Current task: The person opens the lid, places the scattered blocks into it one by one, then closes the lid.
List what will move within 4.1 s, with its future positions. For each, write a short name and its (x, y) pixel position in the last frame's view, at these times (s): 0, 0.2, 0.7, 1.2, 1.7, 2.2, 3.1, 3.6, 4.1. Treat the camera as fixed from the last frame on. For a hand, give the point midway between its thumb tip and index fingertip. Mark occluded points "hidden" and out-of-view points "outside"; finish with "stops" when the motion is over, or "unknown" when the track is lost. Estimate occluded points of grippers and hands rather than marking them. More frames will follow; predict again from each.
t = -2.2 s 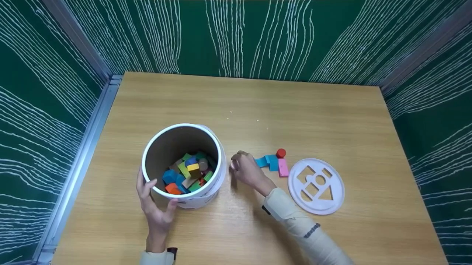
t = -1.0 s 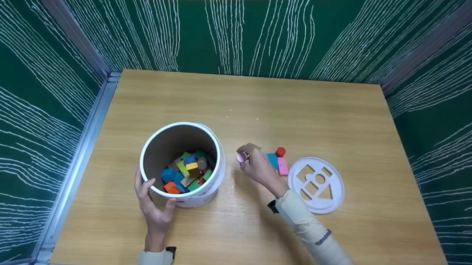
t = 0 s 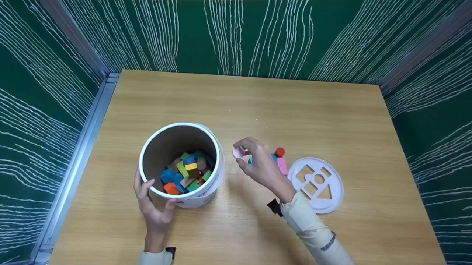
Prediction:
pale pink wooden cylinder: (238, 152) (236, 150) (230, 150) (218, 151) (212, 153) (204, 158) stops
right hand: (244, 152) (243, 151) (236, 150) (223, 152) (217, 153) (210, 157) (210, 160) (221, 156) (239, 152)

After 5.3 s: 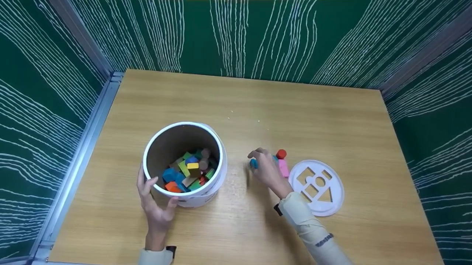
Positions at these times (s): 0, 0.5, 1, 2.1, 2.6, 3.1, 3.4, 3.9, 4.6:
blue arch block: (254, 163) (252, 167) (252, 168) (247, 163) (247, 157) (244, 151) (240, 148) (237, 143) (216, 144)
right hand: (260, 160) (259, 165) (259, 166) (252, 160) (252, 154) (252, 150) (250, 147) (246, 142) (226, 143)

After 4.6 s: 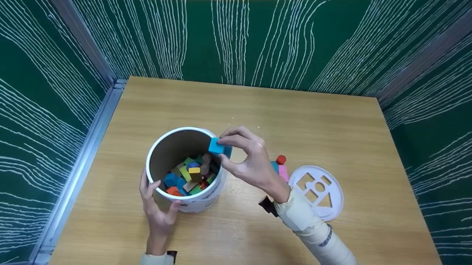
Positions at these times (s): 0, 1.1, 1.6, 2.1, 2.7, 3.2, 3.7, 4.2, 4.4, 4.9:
blue arch block: (219, 148) (203, 162) (201, 165) (197, 178) stops
right hand: (228, 148) (210, 164) (210, 163) (216, 161) (232, 155) (248, 154) (257, 157) (263, 158) (267, 159) (275, 162)

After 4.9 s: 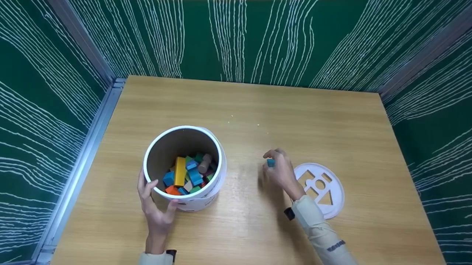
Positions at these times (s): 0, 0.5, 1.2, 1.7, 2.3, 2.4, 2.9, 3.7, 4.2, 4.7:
blue triangular block: (271, 163) (271, 163) (268, 170) (266, 169) (265, 168) (266, 167) (268, 162) (263, 153) (258, 149) (246, 148)
right hand: (274, 160) (276, 162) (275, 166) (274, 169) (274, 167) (275, 166) (276, 161) (272, 152) (266, 149) (254, 150)

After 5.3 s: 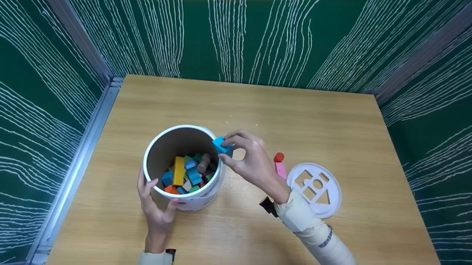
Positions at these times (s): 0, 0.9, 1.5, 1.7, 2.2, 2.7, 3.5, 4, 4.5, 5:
blue triangular block: (222, 146) (202, 153) (199, 156) (203, 160) (195, 188) stops
right hand: (229, 149) (207, 157) (205, 161) (205, 161) (206, 161) (212, 160) (237, 156) (254, 161) (263, 165) (273, 168)

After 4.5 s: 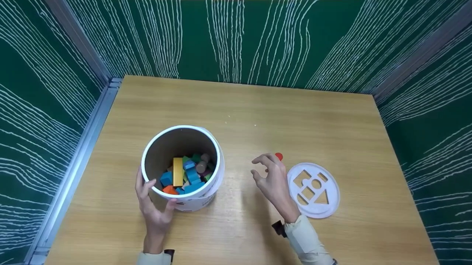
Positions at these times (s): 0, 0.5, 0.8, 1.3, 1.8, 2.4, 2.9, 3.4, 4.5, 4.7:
pink rectangular block: (279, 171) (279, 171) (279, 171) (279, 171) (277, 170) (276, 170) (276, 171) (277, 170) (274, 159) (271, 157)
right hand: (261, 165) (272, 168) (279, 170) (285, 169) (286, 172) (285, 171) (287, 172) (287, 170) (287, 160) (286, 159)

